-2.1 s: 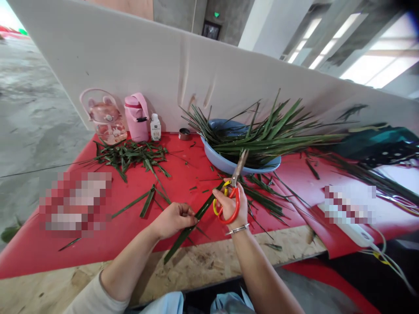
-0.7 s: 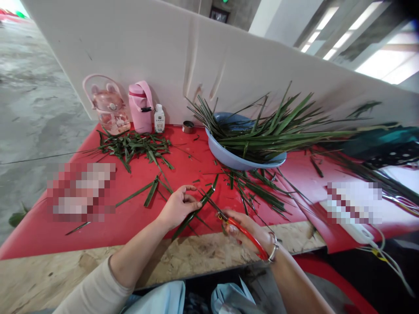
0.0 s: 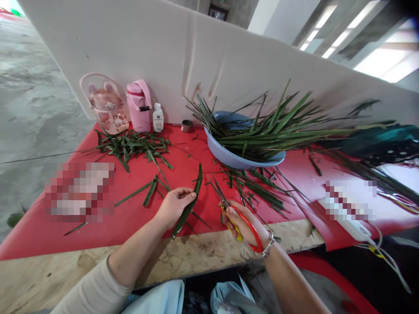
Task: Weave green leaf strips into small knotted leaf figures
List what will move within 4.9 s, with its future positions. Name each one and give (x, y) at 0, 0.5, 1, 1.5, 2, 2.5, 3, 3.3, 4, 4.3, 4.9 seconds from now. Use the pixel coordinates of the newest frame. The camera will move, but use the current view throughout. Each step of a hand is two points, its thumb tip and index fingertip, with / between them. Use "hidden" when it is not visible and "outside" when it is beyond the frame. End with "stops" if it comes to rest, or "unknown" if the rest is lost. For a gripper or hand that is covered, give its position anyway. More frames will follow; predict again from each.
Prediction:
scissors with red and yellow handles: (229, 210) (250, 179) (237, 204) (236, 200) (236, 200) (236, 200) (236, 200) (232, 199) (241, 202) (241, 202) (233, 201)
green leaf strip: (192, 201) (214, 194) (191, 169) (194, 191) (197, 191) (195, 180) (195, 178) (195, 176) (209, 189) (207, 187) (201, 183)
left hand: (199, 195)/(197, 196) (204, 206)/(201, 206) (191, 189)/(187, 190) (200, 200)/(194, 201) (201, 201)/(200, 199) (201, 197)/(203, 200) (201, 199)/(201, 203) (200, 194)/(199, 198) (204, 200)/(203, 208) (205, 202)/(205, 206) (199, 195)/(195, 204)
right hand: (223, 207)/(220, 207) (227, 180)/(232, 176) (230, 207)/(230, 196) (206, 200)/(196, 193) (206, 209)/(196, 207) (199, 202)/(202, 205) (196, 204)/(200, 206) (230, 208)/(232, 193) (206, 193)/(208, 202) (205, 190)/(207, 201) (239, 213)/(236, 196)

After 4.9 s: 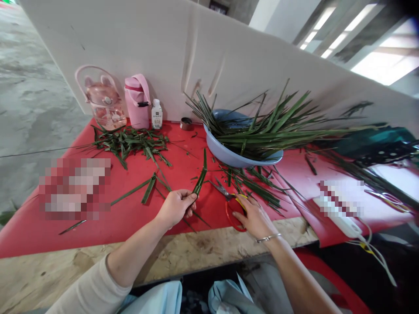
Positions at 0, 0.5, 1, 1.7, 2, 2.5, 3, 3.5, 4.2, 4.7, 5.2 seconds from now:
scissors with red and yellow handles: (232, 199) (235, 208) (216, 213) (221, 211) (227, 218) (239, 198) (244, 197) stops
green leaf strip: (200, 181) (197, 178) (200, 182) (201, 186) (201, 199) (196, 188) (187, 183) (176, 180) (194, 171) (206, 162) (212, 163)
woven leaf figure with long tails: (153, 181) (153, 181) (153, 181) (153, 181) (153, 181) (153, 181) (153, 181) (153, 181) (153, 181) (149, 169) (189, 170)
left hand: (198, 193)/(194, 202) (194, 189)/(191, 198) (198, 192)/(195, 203) (198, 195)/(194, 203) (199, 203)/(191, 211) (198, 193)/(196, 196) (191, 185)/(189, 187) (180, 177)/(177, 181) (176, 176)/(171, 169) (156, 176)/(162, 163) (198, 176)/(196, 162)
right hand: (237, 211)/(235, 194) (227, 215)/(225, 203) (208, 210)/(205, 214) (210, 213)/(210, 211) (217, 224)/(219, 223) (234, 203)/(238, 194) (191, 192)/(192, 198) (191, 185)/(193, 191) (199, 173)/(197, 182) (212, 166)/(208, 176) (220, 167)/(214, 174)

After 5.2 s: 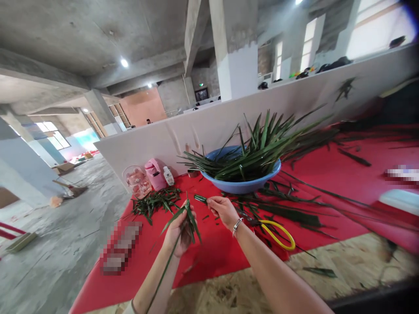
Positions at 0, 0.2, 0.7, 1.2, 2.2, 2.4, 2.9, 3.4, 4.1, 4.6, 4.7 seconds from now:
green leaf strip: (201, 199) (205, 197) (196, 208) (195, 213) (187, 218) (187, 220) (187, 217) (182, 218) (181, 219) (184, 220) (185, 220)
woven leaf figure with long tails: (188, 210) (191, 211) (192, 220) (191, 220) (194, 223) (197, 225) (195, 224) (192, 224) (190, 225) (193, 226) (194, 226)
left hand: (185, 211)/(186, 202) (190, 213)/(189, 202) (190, 222)/(184, 218) (187, 222)/(183, 218) (192, 224)/(191, 222) (193, 225)/(193, 223) (192, 224)/(193, 221) (187, 221)/(189, 221) (186, 219)/(188, 224) (189, 222)/(192, 223) (191, 224)/(192, 225)
right hand: (207, 200)/(208, 208) (210, 197)/(212, 204) (199, 209)/(203, 214) (200, 212)/(202, 217) (191, 216)/(193, 221) (192, 217)/(196, 223) (193, 216)/(196, 221) (189, 219)/(193, 223) (192, 224)/(187, 225) (190, 220)/(196, 212) (191, 220)/(198, 209)

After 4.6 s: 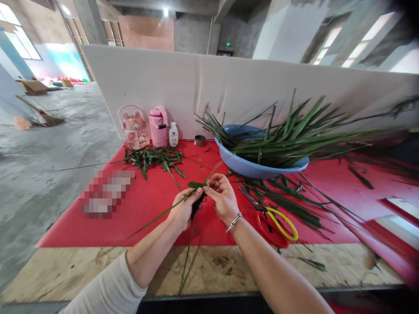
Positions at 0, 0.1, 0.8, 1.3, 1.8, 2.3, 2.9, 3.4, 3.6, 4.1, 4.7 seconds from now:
woven leaf figure with long tails: (199, 193) (200, 193) (202, 193) (201, 192) (201, 192) (209, 197) (203, 197) (204, 194) (202, 190) (202, 190) (198, 190)
left hand: (204, 189)/(203, 191) (206, 192)/(203, 193) (210, 197)/(204, 195) (203, 187)/(203, 191) (204, 189)/(202, 190) (208, 201)/(206, 193) (209, 201)/(209, 193) (207, 191)/(202, 191) (204, 189)/(202, 190) (207, 192)/(201, 193) (201, 185)/(196, 189)
right hand: (204, 187)/(212, 181) (205, 187)/(213, 179) (207, 187)/(213, 176) (204, 188)/(206, 179) (204, 186)/(208, 180) (217, 195)/(215, 191) (211, 193)/(211, 190) (211, 191)/(210, 187) (208, 188)/(208, 185) (207, 185)/(206, 183) (217, 184)/(215, 181)

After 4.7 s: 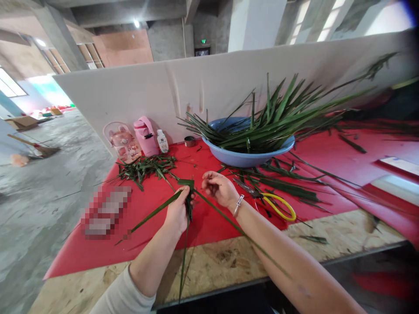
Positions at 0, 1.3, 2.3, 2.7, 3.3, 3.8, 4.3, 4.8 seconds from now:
left hand: (191, 186)/(188, 190) (188, 186)/(186, 190) (198, 192)/(196, 190) (200, 194)/(198, 193) (191, 189)/(194, 192) (195, 189)/(194, 194) (198, 191)/(196, 196) (191, 188)/(193, 193)
right hand: (207, 182)/(204, 179) (196, 194)/(189, 191) (195, 188)/(201, 181) (195, 191)/(201, 184) (193, 188)/(204, 182) (205, 177)/(208, 174) (210, 174)/(204, 170) (195, 186)/(193, 188)

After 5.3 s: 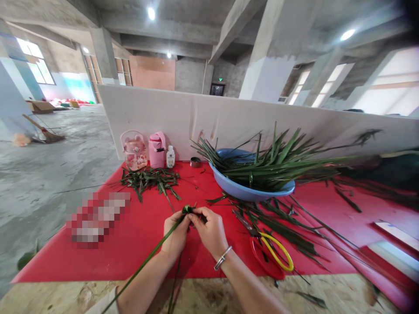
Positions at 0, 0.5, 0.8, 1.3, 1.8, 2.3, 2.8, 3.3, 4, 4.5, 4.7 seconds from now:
green leaf strip: (187, 209) (188, 210) (187, 210) (188, 211) (186, 209) (182, 207) (182, 207) (178, 204) (180, 207) (179, 205) (178, 204)
left hand: (194, 213)/(195, 215) (193, 211)/(194, 212) (192, 211)/(193, 212) (194, 211)/(195, 210) (193, 210)/(194, 211) (189, 208)/(189, 211) (188, 207)/(189, 210) (185, 202)/(183, 211) stops
right hand: (191, 213)/(191, 215) (198, 205)/(199, 213) (197, 206)/(197, 214) (198, 205)/(198, 218) (196, 207)/(197, 207) (190, 218)/(186, 201) (190, 214)/(188, 209) (189, 212)/(189, 212) (194, 216)/(190, 213) (190, 211)/(188, 214) (188, 214)/(186, 219)

